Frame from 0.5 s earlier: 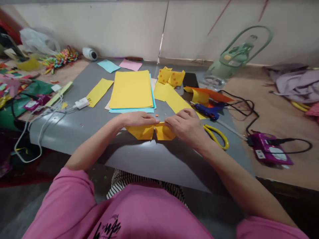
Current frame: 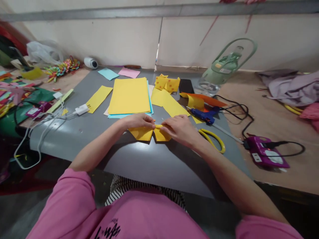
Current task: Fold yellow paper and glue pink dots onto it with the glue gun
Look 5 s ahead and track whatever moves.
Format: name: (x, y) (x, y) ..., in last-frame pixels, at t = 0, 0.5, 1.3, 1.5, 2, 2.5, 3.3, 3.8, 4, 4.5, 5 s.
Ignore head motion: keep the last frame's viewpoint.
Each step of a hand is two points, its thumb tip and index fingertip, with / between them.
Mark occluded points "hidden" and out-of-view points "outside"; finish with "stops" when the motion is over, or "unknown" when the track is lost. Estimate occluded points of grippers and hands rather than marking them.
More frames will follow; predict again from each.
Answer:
folded yellow paper glasses: (153, 132) (158, 112) (157, 123) (157, 123) (174, 122) (168, 122) (162, 140) (162, 137) stops
left hand: (157, 127)/(152, 130) (160, 109)/(154, 109) (158, 120)/(158, 120) (159, 124)/(157, 124) (154, 104)/(165, 118) (156, 105)/(160, 123) (154, 148)/(161, 147) (152, 150)/(155, 146) (153, 149)/(157, 145) (157, 146)/(159, 140) (156, 149)/(157, 142)
right hand: (161, 126)/(162, 126) (166, 118)/(169, 122) (178, 115)/(172, 107) (188, 119)/(174, 106) (190, 112)/(190, 113) (180, 110)/(181, 110) (171, 154)/(161, 154) (170, 151)/(166, 151) (169, 148)/(168, 149) (169, 146)/(172, 139) (169, 147)/(169, 145)

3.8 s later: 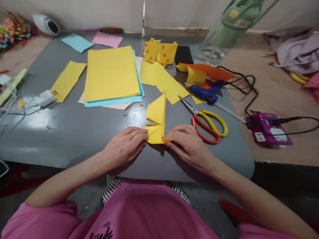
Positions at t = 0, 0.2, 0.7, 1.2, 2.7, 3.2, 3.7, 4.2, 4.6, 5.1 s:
left hand: (145, 142)/(149, 137) (146, 141)/(151, 135) (150, 137)/(152, 129) (149, 140)/(151, 132) (152, 158)/(156, 143) (155, 163)/(156, 140) stops
right hand: (166, 141)/(162, 141) (166, 138)/(164, 138) (165, 135)/(168, 126) (165, 137)/(166, 134) (162, 136)/(171, 142) (163, 135)/(171, 141) (163, 138)/(161, 131) (163, 139)/(162, 132) (162, 139)/(158, 128) (162, 141)/(160, 129)

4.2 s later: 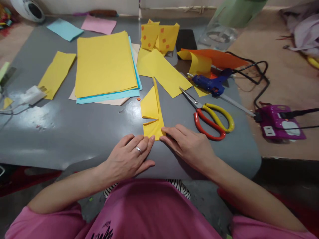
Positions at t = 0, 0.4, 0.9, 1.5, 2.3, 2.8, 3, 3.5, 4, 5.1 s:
folded yellow paper glasses: (153, 118) (152, 118) (154, 119) (155, 119) (156, 121) (157, 122) (153, 119) (152, 100) (127, 90) (149, 112)
left hand: (155, 161)/(154, 137) (155, 161)/(154, 137) (155, 160)/(154, 136) (154, 160)/(154, 137) (155, 160)/(156, 140) (154, 157)/(152, 138) (151, 143)/(151, 133) (141, 114)/(141, 101) (91, 80)/(97, 66) (137, 113)/(144, 111)
right hand: (162, 136)/(161, 129) (162, 136)/(158, 124) (162, 138)/(160, 125) (167, 132)/(170, 139) (168, 138)/(162, 138) (170, 147)/(161, 140) (165, 143)/(159, 138) (160, 105)/(154, 75) (111, 61)/(82, 37) (144, 119)/(144, 98)

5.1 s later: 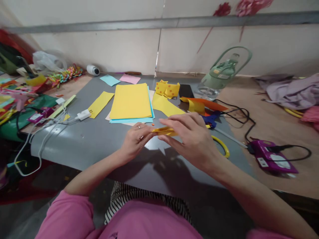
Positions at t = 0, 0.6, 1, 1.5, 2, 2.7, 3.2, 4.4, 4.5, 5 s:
folded yellow paper glasses: (162, 131) (167, 142) (171, 118) (163, 146) (164, 147) (163, 147) (164, 139) stops
left hand: (156, 132)/(159, 132) (159, 137)/(158, 144) (145, 119)/(150, 121) (157, 151)/(161, 147) (156, 154)/(161, 154) (155, 163)/(159, 163) (159, 151)/(154, 154) (158, 147)/(157, 144) (158, 147)/(157, 143) (159, 149)/(155, 147)
right hand: (160, 134)/(161, 124) (158, 135)/(159, 139) (185, 127)/(186, 122) (169, 151)/(164, 151) (169, 156)/(166, 157) (165, 172)/(164, 160) (169, 157)/(169, 155) (170, 154)/(169, 152) (171, 154)/(169, 151) (170, 157)/(171, 155)

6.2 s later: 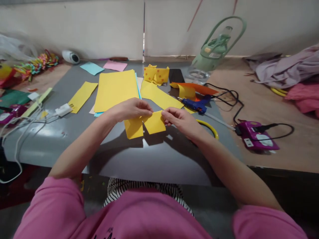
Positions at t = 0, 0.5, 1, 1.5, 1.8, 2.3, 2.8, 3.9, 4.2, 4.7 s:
folded yellow paper glasses: (145, 124) (145, 127) (145, 126) (146, 127) (146, 125) (143, 122) (143, 123) (149, 124) (151, 121) (153, 112)
left hand: (152, 113)/(151, 115) (155, 117)/(152, 119) (155, 118)/(151, 121) (156, 118)/(152, 120) (156, 116)/(152, 120) (155, 115)/(151, 117) (155, 115)/(151, 118) (157, 117)/(155, 118) (154, 111)/(152, 114) (147, 105)/(142, 101)
right hand: (160, 110)/(163, 120) (158, 117)/(160, 123) (157, 118)/(158, 124) (159, 119)/(160, 125) (157, 119)/(160, 126) (154, 127)/(159, 132) (157, 113)/(159, 119) (159, 115)/(160, 120) (163, 113)/(166, 119) (164, 111)/(164, 104)

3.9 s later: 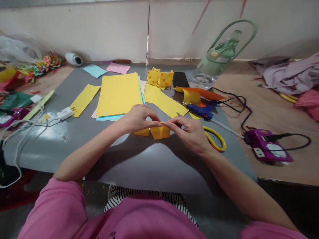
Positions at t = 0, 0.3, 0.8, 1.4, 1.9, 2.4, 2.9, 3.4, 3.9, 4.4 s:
folded yellow paper glasses: (153, 131) (155, 128) (156, 118) (156, 114) (155, 113) (156, 114) (154, 114) (162, 97) (160, 100) (153, 116)
large yellow paper sheet: (119, 94) (119, 94) (119, 94) (119, 94) (119, 94) (119, 94) (119, 94) (115, 89) (111, 93) (113, 95)
left hand: (161, 123)/(159, 124) (157, 117)/(155, 120) (151, 111)/(146, 107) (150, 108)/(148, 107) (142, 101)/(143, 98) (140, 105)/(141, 106) (131, 107)/(131, 101) (126, 105)/(126, 105) (129, 111)/(121, 109) (132, 108)/(130, 110)
right hand: (163, 122)/(164, 127) (168, 120)/(170, 126) (169, 118)/(169, 110) (167, 111)/(170, 111) (224, 98)/(219, 100) (194, 118)/(191, 122) (169, 108)/(167, 107) (176, 96)/(177, 96) (173, 100)/(174, 101) (167, 114)/(168, 116)

